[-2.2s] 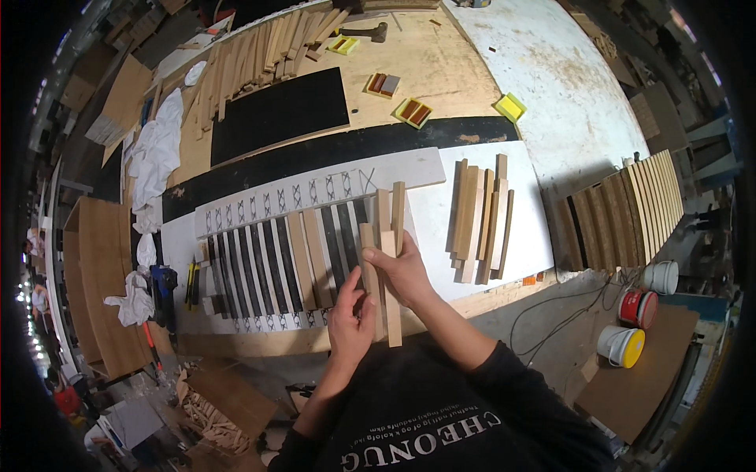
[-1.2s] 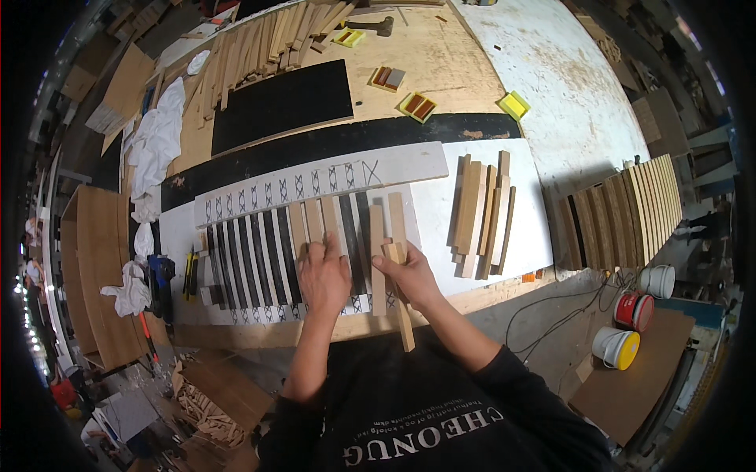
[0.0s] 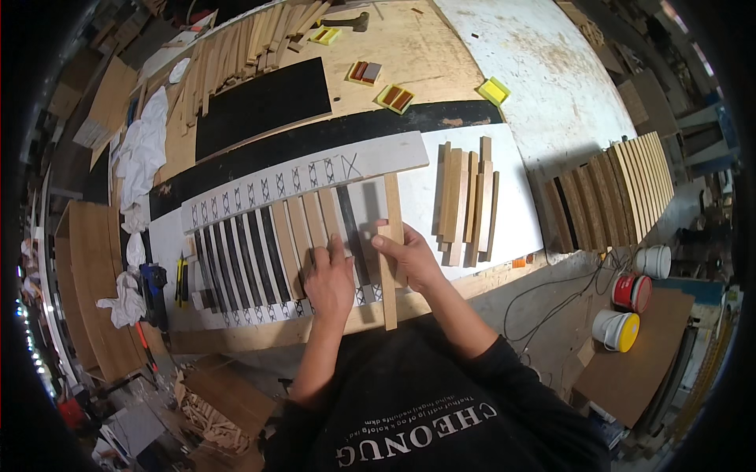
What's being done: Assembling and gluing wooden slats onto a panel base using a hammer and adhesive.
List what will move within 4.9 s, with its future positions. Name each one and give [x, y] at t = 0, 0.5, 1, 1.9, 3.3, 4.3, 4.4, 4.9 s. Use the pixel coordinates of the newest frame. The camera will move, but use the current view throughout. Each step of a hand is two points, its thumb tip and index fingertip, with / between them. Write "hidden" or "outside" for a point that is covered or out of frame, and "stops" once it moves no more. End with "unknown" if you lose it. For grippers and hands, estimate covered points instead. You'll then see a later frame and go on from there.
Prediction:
wooden slat: [387, 278] [354, 246] [348, 229] [329, 231] stops
wooden slat: [395, 218] [389, 212] [394, 222] [342, 245] [342, 227] stops
wooden slat: hidden hidden hidden hidden hidden [386, 206] [320, 217] [259, 266]
wooden slat: hidden hidden hidden hidden hidden hidden [404, 241] [402, 287]
left hand: [349, 260]/[336, 241] [367, 282]/[347, 251] [365, 257]/[348, 228] [342, 296]/[336, 275] [277, 271]/[271, 252] [381, 260]/[364, 229] [327, 270]/[304, 245] [273, 301]/[258, 286]
right hand: [377, 239]/[377, 224] [384, 215]/[371, 208] [394, 218]/[379, 212] [344, 261]/[337, 243] [453, 222]/[470, 175] [386, 247]/[382, 230] [379, 252]/[377, 228] [392, 320]/[369, 300]

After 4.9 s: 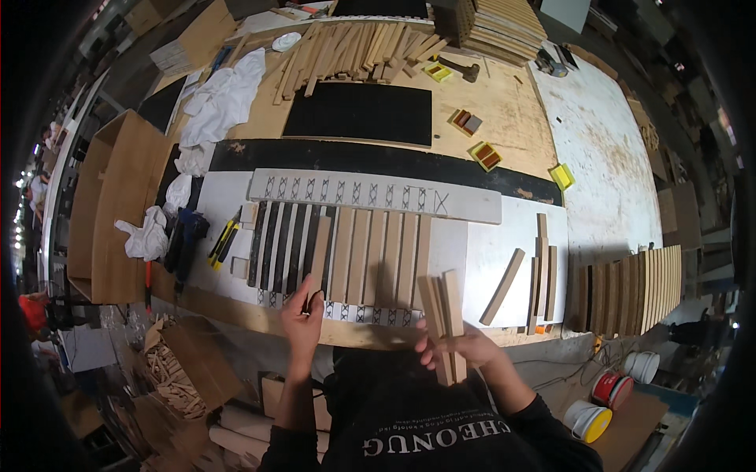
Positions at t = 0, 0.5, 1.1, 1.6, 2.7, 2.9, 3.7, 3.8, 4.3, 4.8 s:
wooden slat: hidden hidden [354, 257] [310, 254] hidden hidden [314, 249] stops
wooden slat: hidden hidden hidden [400, 266] hidden hidden [299, 247] stops
wooden slat: [455, 321] [469, 290] [406, 279] [421, 283] hidden hidden [441, 282] [444, 282] [448, 285] [430, 282]
left hand: [318, 297]/[309, 278] [324, 292]/[319, 275] [364, 303]/[351, 279] [312, 285]/[306, 264] [269, 272]/[263, 265] [281, 272]/[279, 256] [310, 273]/[306, 259] [316, 267]/[313, 255] [296, 261]/[287, 249] [391, 306]/[388, 286]
right hand: [438, 347]/[419, 324] [447, 305]/[436, 283] [381, 288]/[378, 269] [403, 279]/[393, 263] [409, 261]/[390, 253] [438, 288]/[421, 271] [432, 282]/[418, 255] [432, 281]/[419, 255] [436, 286]/[422, 260] [413, 280]/[402, 256]

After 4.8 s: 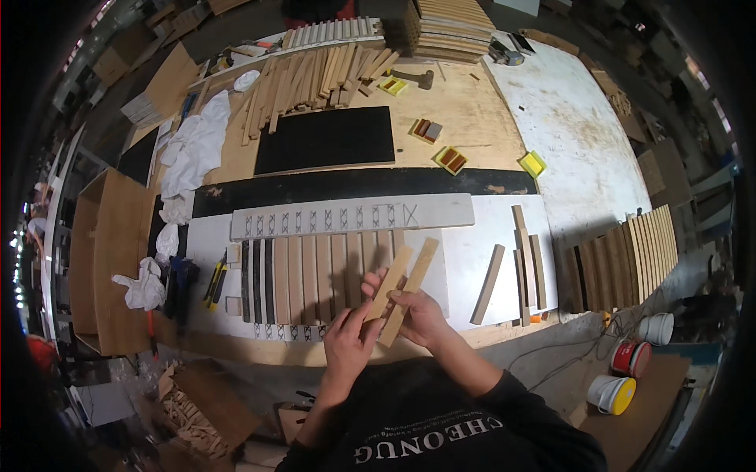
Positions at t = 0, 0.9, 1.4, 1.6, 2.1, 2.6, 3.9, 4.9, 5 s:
wooden slat: [385, 291] [269, 280] [266, 276] [267, 283] [267, 283] [267, 283] [267, 283] hidden hidden
wooden slat: [409, 293] [408, 287] [386, 292] [382, 290] [290, 281] [265, 276] [257, 282] hidden hidden
wooden slat: [488, 284] [488, 284] [488, 284] [488, 284] [488, 284] [488, 284] [248, 288] hidden hidden
bunch of wooden slats: [527, 265] [527, 265] [527, 265] [527, 265] [527, 265] [527, 265] [527, 265] [514, 250] [526, 250]
left hand: [376, 322]/[369, 303] [274, 302]/[264, 292] [279, 295]/[268, 285] [359, 321]/[351, 299] [310, 318]/[303, 305] [262, 299]/[257, 290] [251, 312]/[245, 302] [231, 296]/[227, 295] [244, 293]/[238, 292]
right hand: [393, 293]/[379, 272] [414, 271]/[396, 270] [400, 285]/[388, 273] [396, 284]/[384, 273] [379, 300]/[377, 282] [482, 279]/[482, 270] [401, 305]/[394, 289] [514, 282]/[534, 268] [519, 282]/[540, 268]

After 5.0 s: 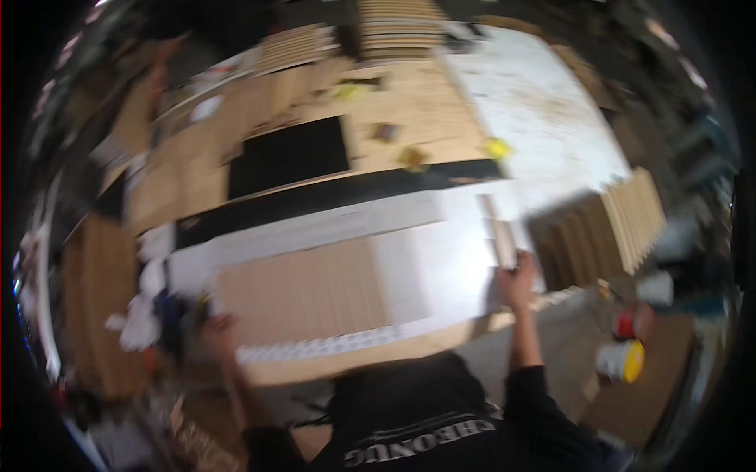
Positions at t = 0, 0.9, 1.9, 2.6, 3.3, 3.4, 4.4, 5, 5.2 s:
bunch of wooden slats: [501, 238] [509, 241] [372, 425] [435, 411] [475, 373] [474, 373] [493, 373] [500, 370] [503, 367]
left hand: [234, 317]/[229, 317] [252, 313]/[242, 308] [354, 341]/[363, 319] [394, 338]/[412, 328] [483, 327]/[476, 309] [483, 327]/[475, 310] [496, 341]/[487, 325] stops
right hand: [500, 270]/[519, 253] [498, 265]/[517, 244] [349, 399]/[344, 385] [522, 315]/[541, 309] [533, 294]/[553, 282] [534, 294]/[553, 282] [553, 288]/[562, 284] [551, 282]/[569, 271] [553, 285]/[572, 274]

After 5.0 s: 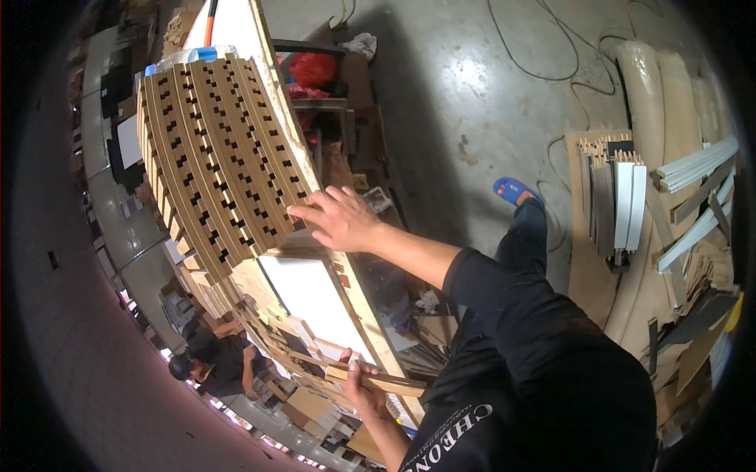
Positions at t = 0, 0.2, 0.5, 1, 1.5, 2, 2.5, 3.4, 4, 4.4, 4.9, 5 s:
bunch of wooden slats: [372, 380] [370, 377] [369, 376] [368, 376] [371, 378] [371, 375] [370, 374] [374, 368] [379, 370] [371, 428] hidden hidden
left hand: [352, 365]/[348, 352] [352, 362]/[347, 351] [351, 361]/[345, 350] [352, 360]/[346, 350] [355, 363]/[350, 351] [358, 363]/[353, 351] [356, 362]/[353, 350] [356, 359]/[351, 347] [400, 373]/[386, 359] [381, 427]/[377, 427] [385, 460]/[381, 464] [386, 421]/[382, 425]
right hand: [317, 233]/[293, 210] [316, 238]/[292, 213] [316, 240]/[282, 220] [321, 245]/[280, 227] [311, 252]/[269, 233] [300, 256]/[250, 238] [287, 260]/[237, 244] [266, 261]/[216, 255] [360, 377]/[360, 366] [371, 397]/[367, 382] [353, 391]/[349, 382] [361, 390]/[356, 382]

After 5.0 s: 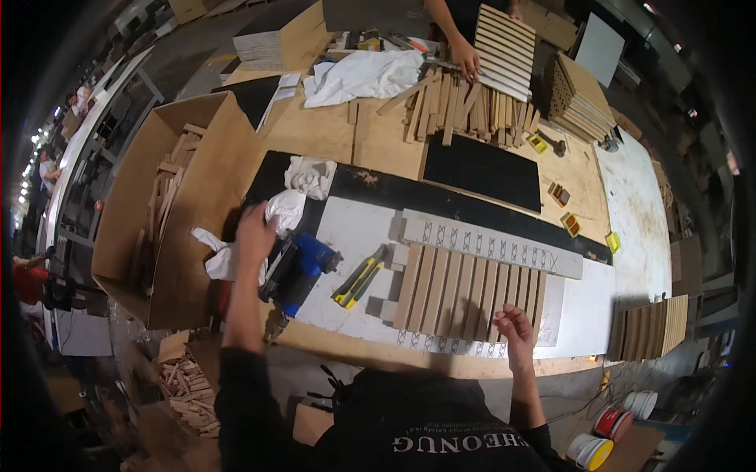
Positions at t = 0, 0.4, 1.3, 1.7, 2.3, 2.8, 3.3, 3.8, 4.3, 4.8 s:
white plastic glue bag: [283, 210] [252, 203] [418, 299] [467, 335] [504, 320] [505, 323] [505, 321] [509, 318] [511, 308] [515, 295]
left hand: [273, 220]/[257, 201] [252, 205]/[247, 197] [392, 288]/[433, 267] [484, 325]/[492, 306] [517, 329]/[518, 304] [515, 330]/[522, 308] [515, 327]/[523, 308] [521, 323]/[528, 303] [522, 314]/[529, 294] [530, 299]/[533, 282]
right hand: [505, 320]/[506, 307] [502, 334]/[505, 321] [504, 364]/[508, 352] [564, 334]/[569, 328] [572, 323]/[574, 320] [571, 324]/[573, 321] stops

